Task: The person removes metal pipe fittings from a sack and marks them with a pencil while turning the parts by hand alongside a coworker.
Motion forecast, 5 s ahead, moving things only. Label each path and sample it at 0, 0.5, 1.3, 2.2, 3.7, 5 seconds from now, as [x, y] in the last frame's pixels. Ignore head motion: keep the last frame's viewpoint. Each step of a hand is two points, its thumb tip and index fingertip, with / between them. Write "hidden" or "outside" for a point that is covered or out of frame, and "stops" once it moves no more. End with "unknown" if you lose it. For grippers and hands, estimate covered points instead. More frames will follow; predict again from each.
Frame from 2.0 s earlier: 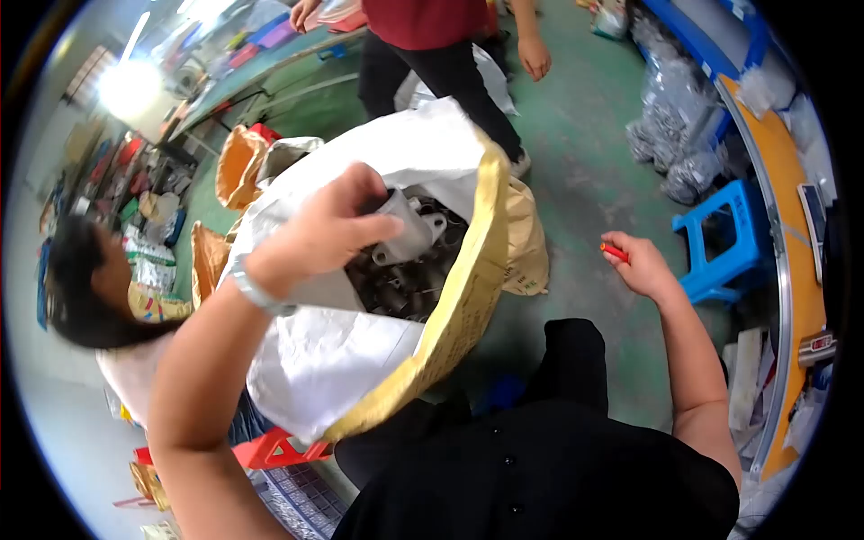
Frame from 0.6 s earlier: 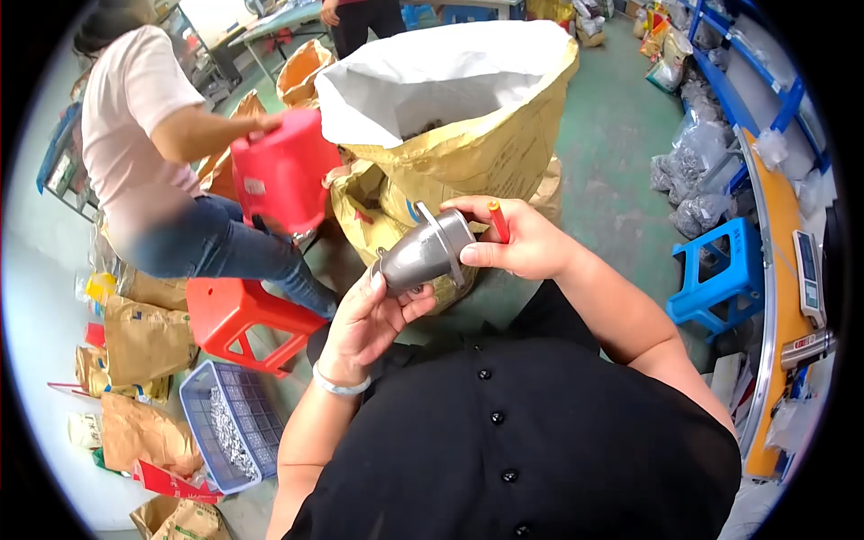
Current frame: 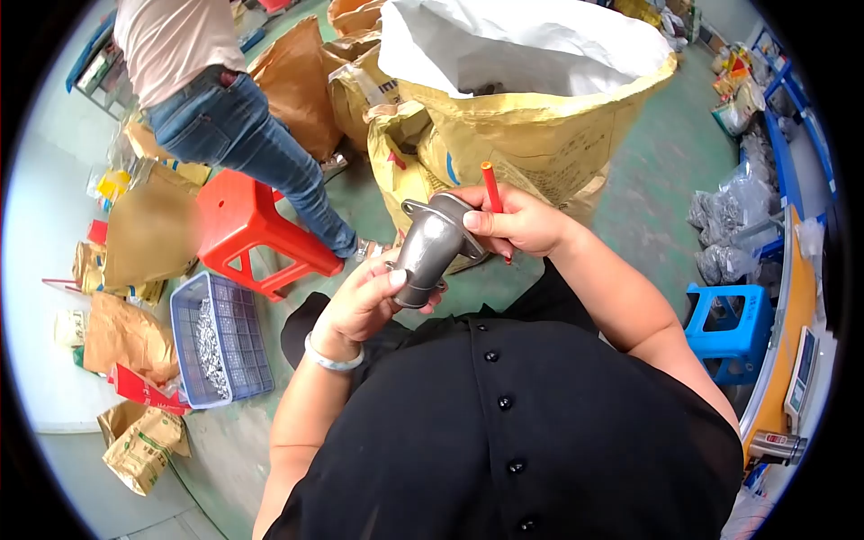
curved metal pipe fitting with flange: [432, 247] [395, 219] [382, 227] [393, 226] [361, 199] [337, 174]
red pencil: [495, 202] [467, 193] [445, 201] [450, 207] [513, 211] [393, 146]
left hand: [400, 271]/[435, 258] [361, 215]/[411, 216] [368, 267]/[383, 225] [388, 252]/[398, 225] [333, 207]/[367, 191] [321, 185]/[346, 177]
right hand: [465, 217]/[433, 212] [434, 185]/[416, 190] [407, 217]/[391, 179] [410, 234]/[402, 179] [557, 174]/[469, 217] [337, 167]/[342, 160]

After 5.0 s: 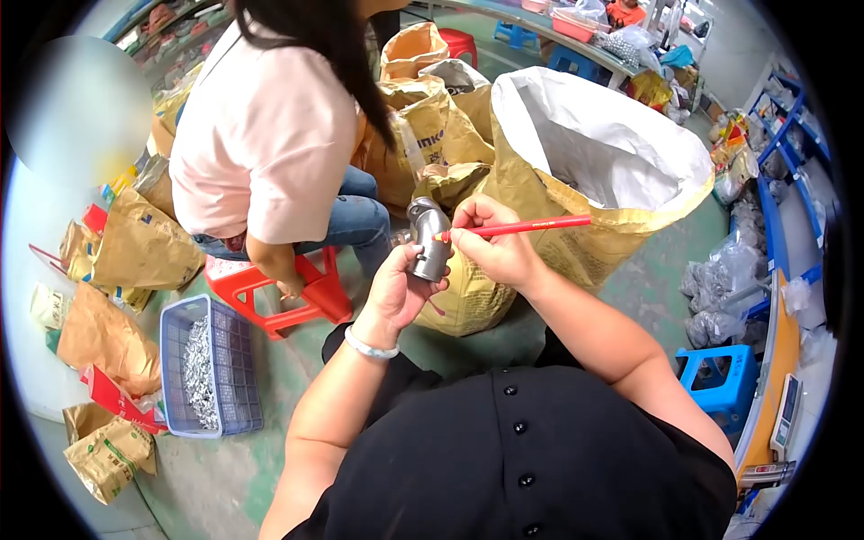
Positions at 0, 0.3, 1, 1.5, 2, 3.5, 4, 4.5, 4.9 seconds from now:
curved metal pipe fitting with flange: [431, 238] [444, 241] [455, 241] [442, 236] [443, 237] [452, 249] [455, 256] [448, 256] [445, 254]
red pencil: [514, 228] [529, 238] [542, 240] [517, 236] [520, 238] [545, 246] [553, 237] [660, 279] [555, 312]
left hand: [414, 245]/[437, 241] [427, 246]/[453, 244] [432, 245]/[457, 244] [420, 242]/[445, 240] [422, 243]/[446, 243] [431, 258]/[449, 239] [429, 264]/[452, 251] [424, 263]/[452, 256] [416, 256]/[445, 252]
right hand: [453, 235]/[458, 229] [471, 242]/[469, 237] [482, 247]/[485, 243] [458, 243]/[464, 239] [461, 244]/[466, 239] [483, 241]/[488, 239] [491, 222]/[496, 222] [577, 275]/[558, 264] [585, 326]/[570, 319]

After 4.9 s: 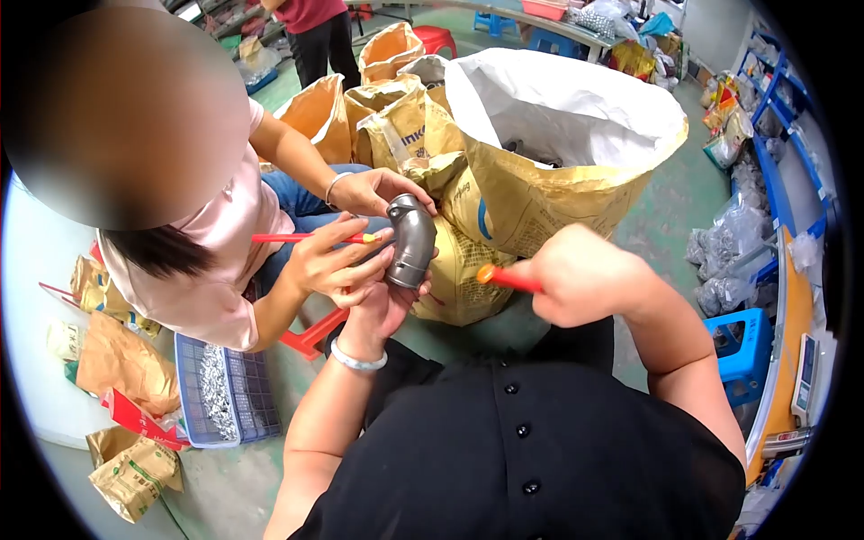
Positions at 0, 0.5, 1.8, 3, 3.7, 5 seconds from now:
curved metal pipe fitting with flange: [413, 239] [401, 215] [404, 203] [453, 251] [447, 261] [420, 259]
red pencil: [518, 282] [534, 305] [575, 295] [601, 295] [514, 310] [475, 251]
left hand: [385, 244]/[414, 238] [370, 229]/[406, 215] [367, 223]/[400, 211] [432, 262]/[450, 249] [431, 276]/[439, 260] [399, 264]/[420, 262]
right hand: [550, 294]/[537, 288] [546, 311]/[517, 296] [549, 292]/[535, 284] [545, 292]/[545, 287] [497, 291]/[467, 265] [465, 267]/[438, 245]

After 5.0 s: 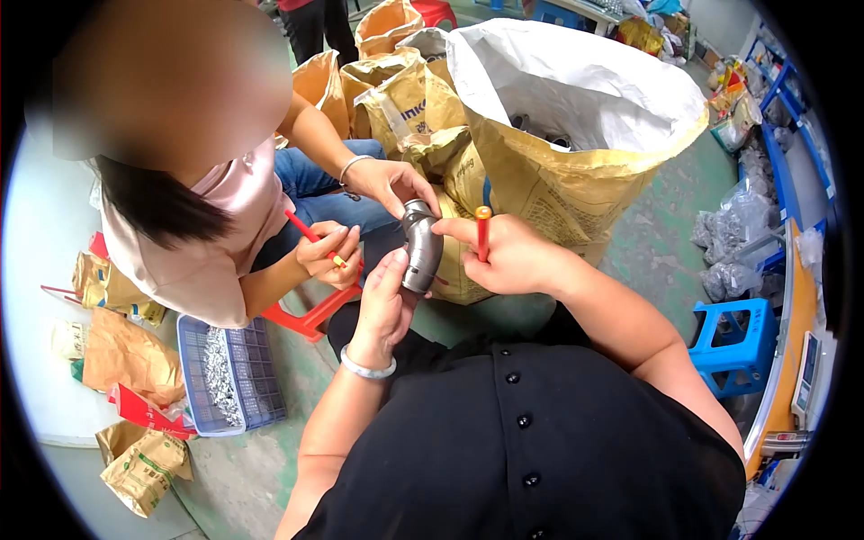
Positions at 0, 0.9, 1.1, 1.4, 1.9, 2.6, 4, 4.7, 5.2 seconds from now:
curved metal pipe fitting with flange: [423, 244] [408, 234] [406, 233] [405, 230] [406, 233] [403, 232] [380, 221] [337, 153] [337, 153]
red pencil: [483, 238] [522, 244] [524, 244] [528, 245] [531, 247] [534, 249] [562, 269] stops
left hand: [400, 251]/[422, 248] [376, 242]/[401, 227] [376, 237]/[404, 231] [372, 237]/[401, 228] [375, 240]/[401, 229] [367, 242]/[393, 238] [348, 252]/[383, 235] [322, 244]/[372, 229] [354, 241]/[408, 233]
right hand: [472, 255]/[442, 231] [498, 267]/[469, 246] [500, 268]/[471, 247] [501, 268]/[472, 246] [504, 266]/[475, 247] [504, 270]/[477, 249] [521, 283]/[499, 266] [517, 283]/[495, 265] [521, 280]/[502, 264]

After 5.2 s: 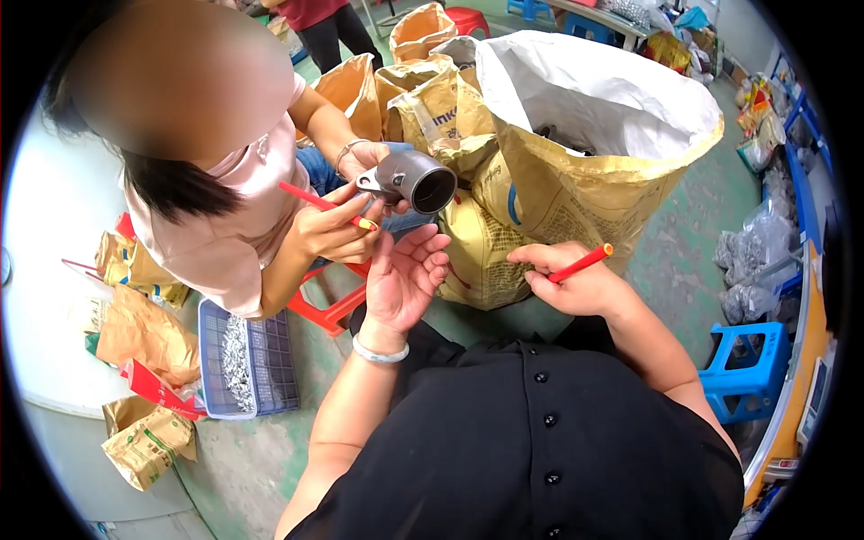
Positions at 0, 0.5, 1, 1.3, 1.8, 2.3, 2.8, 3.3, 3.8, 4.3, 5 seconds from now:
red pencil: [576, 266] [577, 268] [577, 275] [577, 277] [576, 278] [572, 275] [568, 275] stops
left hand: [380, 231]/[431, 228] [388, 232]/[436, 231] [395, 240]/[437, 237] [407, 249]/[443, 243] [408, 251]/[443, 246] [408, 252]/[438, 247] [407, 251]/[436, 247] [408, 253]/[437, 247] [407, 257]/[435, 252] stops
right hand: [534, 278]/[517, 262] [525, 280]/[517, 263] [522, 286]/[517, 267] [520, 290]/[519, 270] [518, 293]/[519, 279] [516, 288]/[515, 277] [515, 286]/[514, 277] [513, 286]/[514, 277] [510, 287]/[511, 280] stops

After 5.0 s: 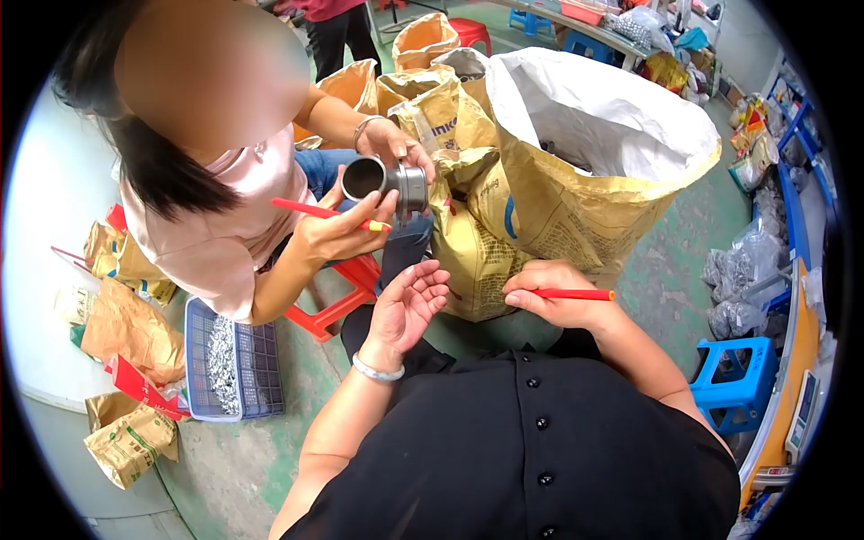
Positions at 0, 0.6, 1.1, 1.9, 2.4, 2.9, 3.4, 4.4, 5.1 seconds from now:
curved metal pipe fitting with flange: [385, 185] [385, 185] [385, 185] [385, 185] [454, 217] [470, 224] [495, 238] [515, 263] [546, 302]
red pencil: [564, 293] [570, 296] [575, 297] [528, 257] [513, 246] [532, 247] [553, 253] [578, 246] [589, 261]
right hand: [511, 301]/[513, 296] [517, 303]/[522, 300] [526, 303]/[529, 296] [481, 248]/[493, 213] [462, 241]/[469, 207] [481, 242]/[489, 211] [504, 255]/[504, 217] [543, 260]/[526, 223] [556, 266]/[529, 243]

